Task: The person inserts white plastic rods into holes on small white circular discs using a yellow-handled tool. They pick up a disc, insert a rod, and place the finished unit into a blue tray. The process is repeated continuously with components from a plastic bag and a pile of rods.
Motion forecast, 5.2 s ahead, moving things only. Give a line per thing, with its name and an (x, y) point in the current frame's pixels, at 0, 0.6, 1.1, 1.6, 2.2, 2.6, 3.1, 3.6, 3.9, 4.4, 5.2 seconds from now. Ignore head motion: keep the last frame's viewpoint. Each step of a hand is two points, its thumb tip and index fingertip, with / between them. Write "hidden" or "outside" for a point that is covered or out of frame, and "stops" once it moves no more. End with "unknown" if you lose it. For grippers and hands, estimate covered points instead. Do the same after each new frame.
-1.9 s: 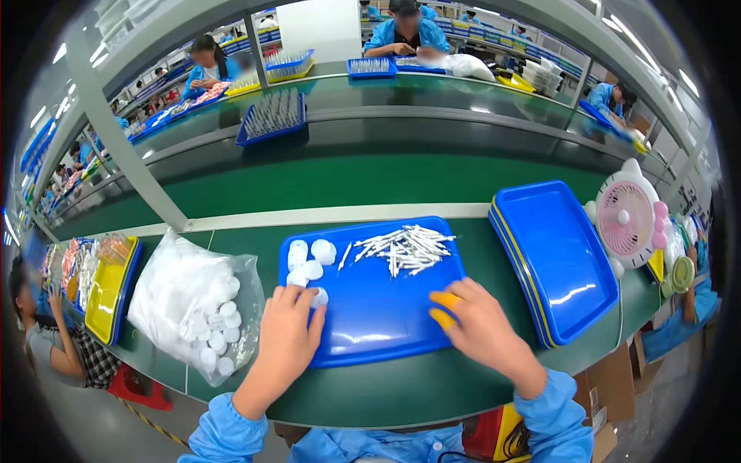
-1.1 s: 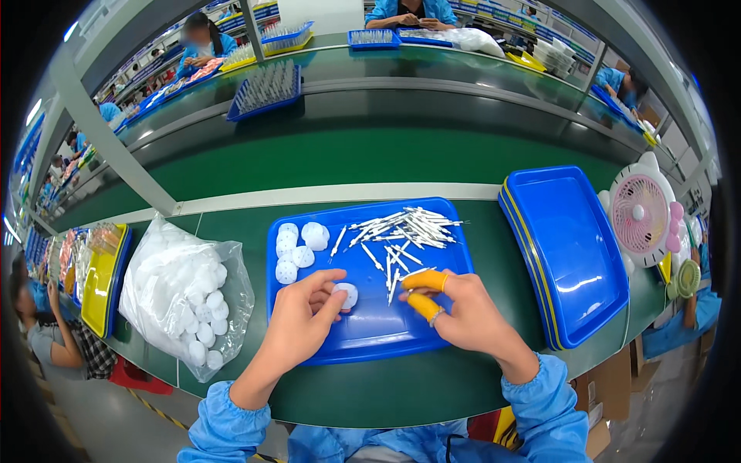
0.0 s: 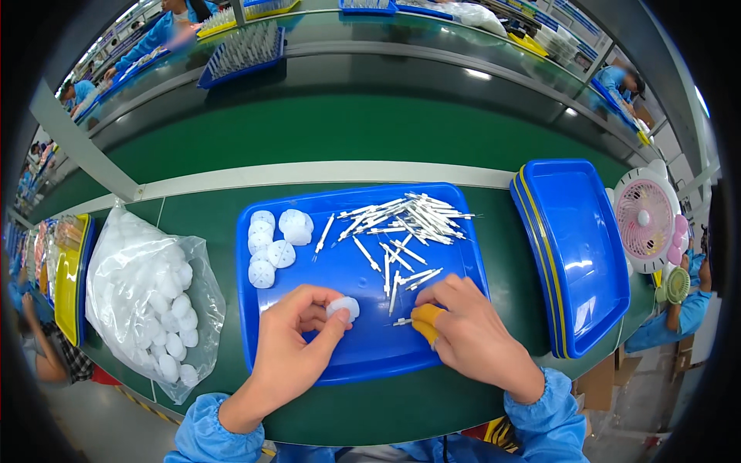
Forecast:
white plastic disc with holes: (343, 309) (359, 322) (361, 331) (354, 320) (358, 327) (362, 326) (366, 334) (372, 306) (377, 307) (368, 325) (394, 312)
thin white rod: (405, 321) (384, 329) (372, 338) (373, 342) (381, 356) (381, 349) (382, 340) (382, 331) (397, 333) (383, 356) hidden
thin white rod: (426, 279) (426, 279) (426, 279) (426, 279) (377, 338) (380, 330) (375, 338) (387, 330) (401, 329) (387, 355) hidden
thin white rod: hidden hidden hidden hidden hidden hidden hidden hidden (427, 286) (385, 337) (403, 318)
left hand: (344, 313)/(341, 302) (359, 336)/(356, 321) (362, 341)/(357, 330) (350, 331)/(349, 317) (358, 335)/(360, 320) (363, 339)/(357, 326) (366, 346)/(363, 328) (371, 315)/(364, 300) (376, 313)/(370, 301) (367, 336)/(371, 318) (390, 328)/(385, 314)
right hand: (428, 335)/(415, 315) (413, 360)/(391, 327) (398, 366)/(381, 339) (410, 334)/(398, 313) (409, 368)/(386, 336) (411, 358)/(391, 330) (398, 363)/(386, 343) (425, 285)/(429, 278) (427, 298)/(429, 287) (417, 361)/(390, 336) (409, 327)/(404, 312)

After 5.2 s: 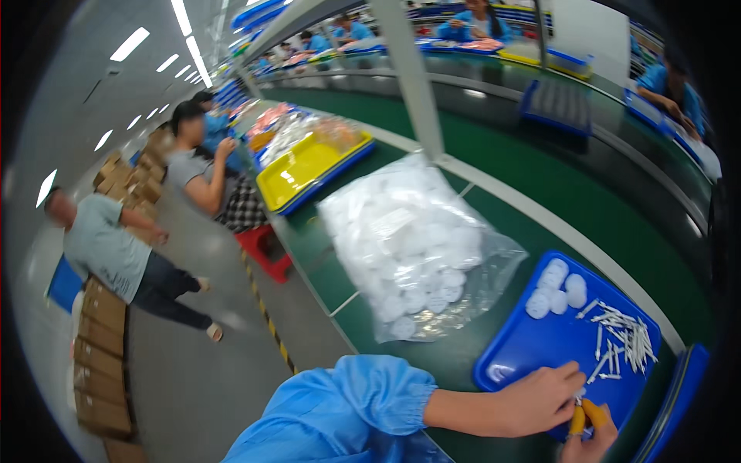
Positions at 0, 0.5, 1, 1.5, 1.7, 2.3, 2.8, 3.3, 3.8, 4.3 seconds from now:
white plastic disc with holes: (578, 394) (582, 381) (585, 370) (576, 371) (564, 371) (559, 378) (560, 381) (552, 362) (557, 365) (567, 381)
thin white rod: hidden hidden hidden hidden (554, 401) (545, 407) (549, 409) (541, 389) (547, 389) (551, 409)
thin white rod: hidden hidden hidden hidden (564, 399) (558, 407) (562, 407) (552, 390) (556, 391) (563, 409)
thin white rod: (580, 402) hidden hidden hidden (567, 397) (557, 407) (562, 407) (553, 386) (559, 388) (564, 408)
thin white rod: hidden hidden hidden hidden (603, 376) (564, 399) (564, 396) (567, 399) (570, 403) (573, 406)
left hand: (565, 403)/(571, 391) (570, 390)/(582, 373) (571, 379)/(574, 366) (568, 378)/(573, 363) (560, 380)/(561, 367) (554, 383)/(558, 375) (554, 386)/(561, 378) (548, 365)/(546, 358) (554, 368)/(552, 361) (559, 386)/(566, 377)
right hand: (578, 410)/(584, 397) (591, 396)/(595, 388) (604, 387)/(610, 372) (598, 393)/(608, 376) (589, 405)/(598, 387) (563, 428)/(572, 402) (565, 428)/(572, 395) unknown

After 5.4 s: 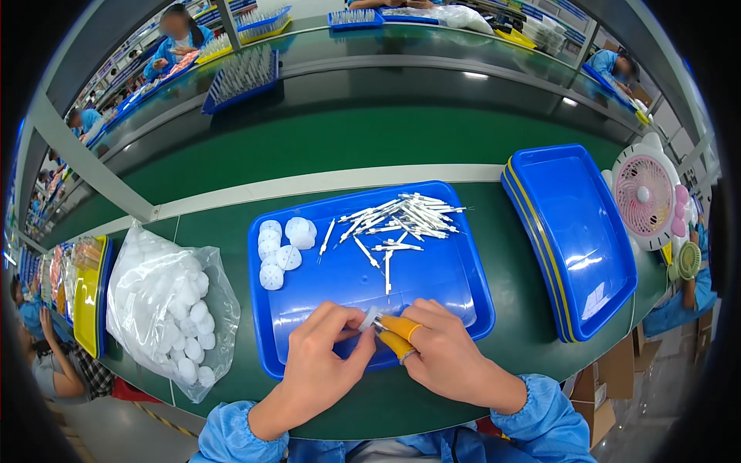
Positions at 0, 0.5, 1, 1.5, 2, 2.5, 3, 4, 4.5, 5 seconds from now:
white plastic disc with holes: (368, 319) (371, 321) (379, 291) (360, 302) (369, 305) (370, 310) (369, 323) (372, 323) (380, 330) (380, 329)
thin white rod: (380, 325) (379, 324) (382, 318) (384, 313) (395, 318) hidden hidden hidden hidden hidden
left hand: (371, 331)/(363, 320) (370, 334)/(365, 322) (378, 309)/(369, 295) (357, 312)/(353, 305) (368, 318)/(366, 306) (373, 326)/(361, 296) (375, 343)/(367, 300) (380, 341)/(369, 297) (386, 348)/(376, 304) (384, 346)/(374, 303)
right hand: (408, 355)/(391, 331) (403, 350)/(390, 330) (615, 95)/(616, 80) (636, 131)/(643, 106) (581, 166)/(579, 140) (408, 345)/(397, 325) (416, 356)/(391, 323) (425, 361)/(398, 333) (428, 357)/(402, 327) (424, 358)/(405, 332)

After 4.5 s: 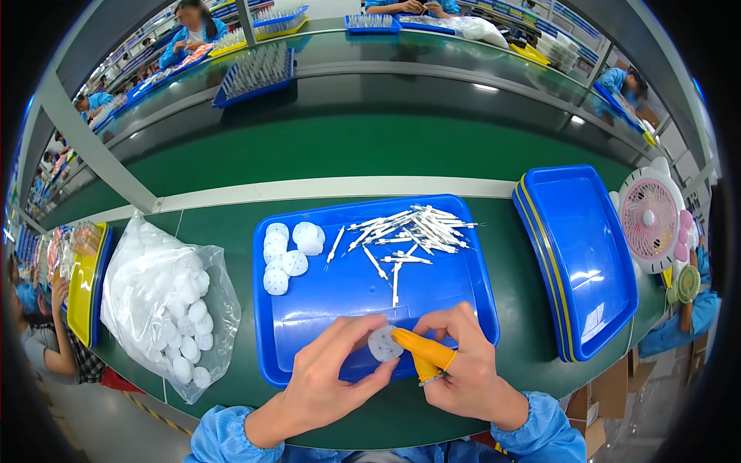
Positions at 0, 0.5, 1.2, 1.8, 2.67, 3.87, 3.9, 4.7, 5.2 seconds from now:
white plastic disc with holes: (386, 343) (385, 341) (389, 343) (388, 340) (442, 311) (428, 319) (428, 319) (588, 195) (589, 188)
left hand: (390, 360)/(384, 317) (388, 358)/(382, 315) (393, 363)/(388, 317) (388, 361)/(382, 311) (391, 318)/(371, 273) (301, 270)/(275, 235) (302, 270)/(276, 233) (301, 258)/(298, 227) (299, 257)/(294, 229)
right hand: (431, 371)/(408, 340) (427, 372)/(410, 346) (427, 366)/(406, 342) (427, 379)/(404, 357) (452, 310)/(455, 294) (437, 327)/(434, 309) (436, 328)/(432, 310) (599, 188)/(597, 181) (603, 206)/(602, 198)

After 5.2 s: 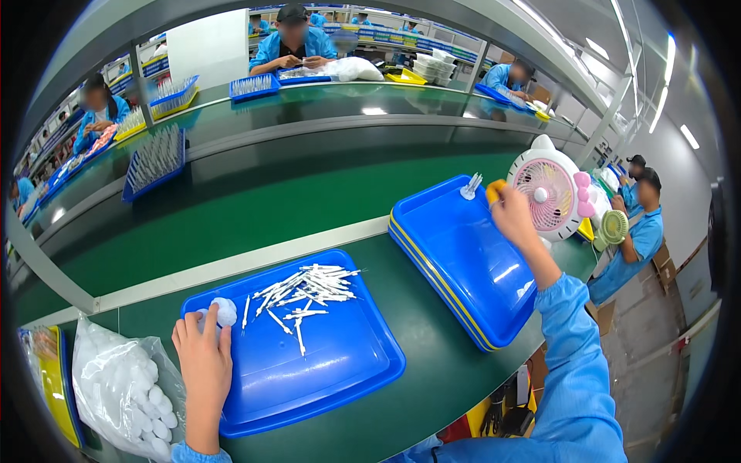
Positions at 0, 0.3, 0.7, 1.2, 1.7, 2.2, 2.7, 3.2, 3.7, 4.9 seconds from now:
white plastic disc with holes: hidden hidden hidden (241, 344) (293, 376) (290, 376) (295, 377) (296, 382) (299, 385) (293, 379)
thin white rod: (300, 340) (300, 340) (300, 340) (309, 377) (300, 382) (304, 376) (302, 378) (300, 384) (296, 385) (310, 393)
left hand: (222, 331)/(211, 308) (227, 332)/(214, 308) (236, 346)/(221, 324) (241, 354)/(236, 344) (294, 385)/(290, 372) (294, 385)/(287, 374) (298, 388)/(290, 379) (299, 392)/(291, 382) (302, 396)/(295, 385) (297, 387)/(293, 374)
right hand: (490, 202)/(488, 195) (470, 224)/(470, 220) (350, 351)/(335, 339) (342, 378)/(321, 368) (345, 401)/(318, 380) (349, 398)/(321, 377) (343, 398)/(316, 377) (340, 406)/(317, 386) (332, 405)/(313, 390) (349, 397)/(324, 379)

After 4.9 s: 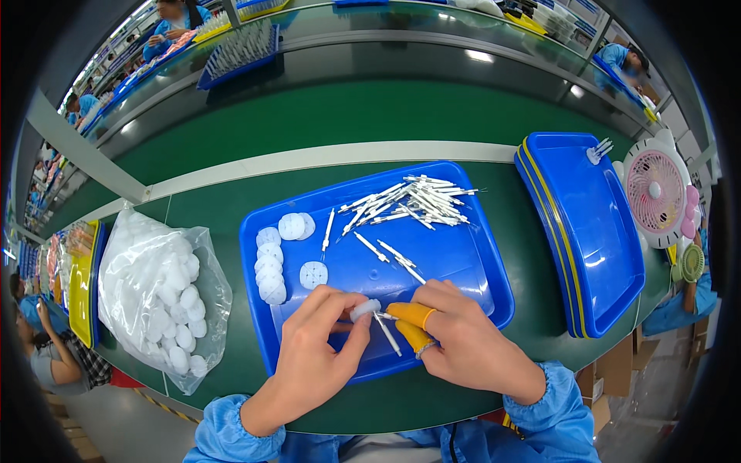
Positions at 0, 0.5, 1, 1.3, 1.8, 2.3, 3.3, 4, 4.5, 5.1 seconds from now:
white plastic disc with holes: (365, 309) (358, 306) (366, 310) (369, 317) (353, 302) (364, 310) (368, 312) (344, 297) (350, 302) (367, 313)
thin white rod: (388, 335) (385, 333) (382, 330) (381, 328) (378, 326) (381, 344) hidden (368, 324) (371, 337) (379, 349)
thin white rod: (388, 316) (380, 318) (378, 316) (378, 321) (382, 323) (388, 341) hidden (374, 316) (378, 328) (386, 341)
thin white rod: (412, 272) (412, 272) (412, 272) (412, 272) (406, 269) (377, 318) (377, 318) (374, 315) (381, 323) (394, 339)
thin white rod: (395, 252) (395, 252) (395, 252) (395, 252) (395, 252) (395, 252) (395, 252) (389, 266) (445, 292) (384, 324)
left hand: (366, 320)/(367, 303) (362, 315)/(355, 304) (368, 323)/(361, 310) (369, 331)/(364, 316) (353, 310)/(350, 301) (366, 319)/(363, 307) (369, 324)/(363, 311) (348, 308)/(344, 294) (352, 311)/(346, 302) (366, 325)/(365, 310)
right hand: (422, 346)/(401, 317) (418, 350)/(404, 326) (406, 350)/(393, 326) (401, 345)/(382, 322) (432, 290)/(426, 274) (418, 352)/(401, 323) (409, 349)/(395, 326) (412, 296)/(402, 273) (445, 302)/(438, 283) (419, 345)/(395, 319)

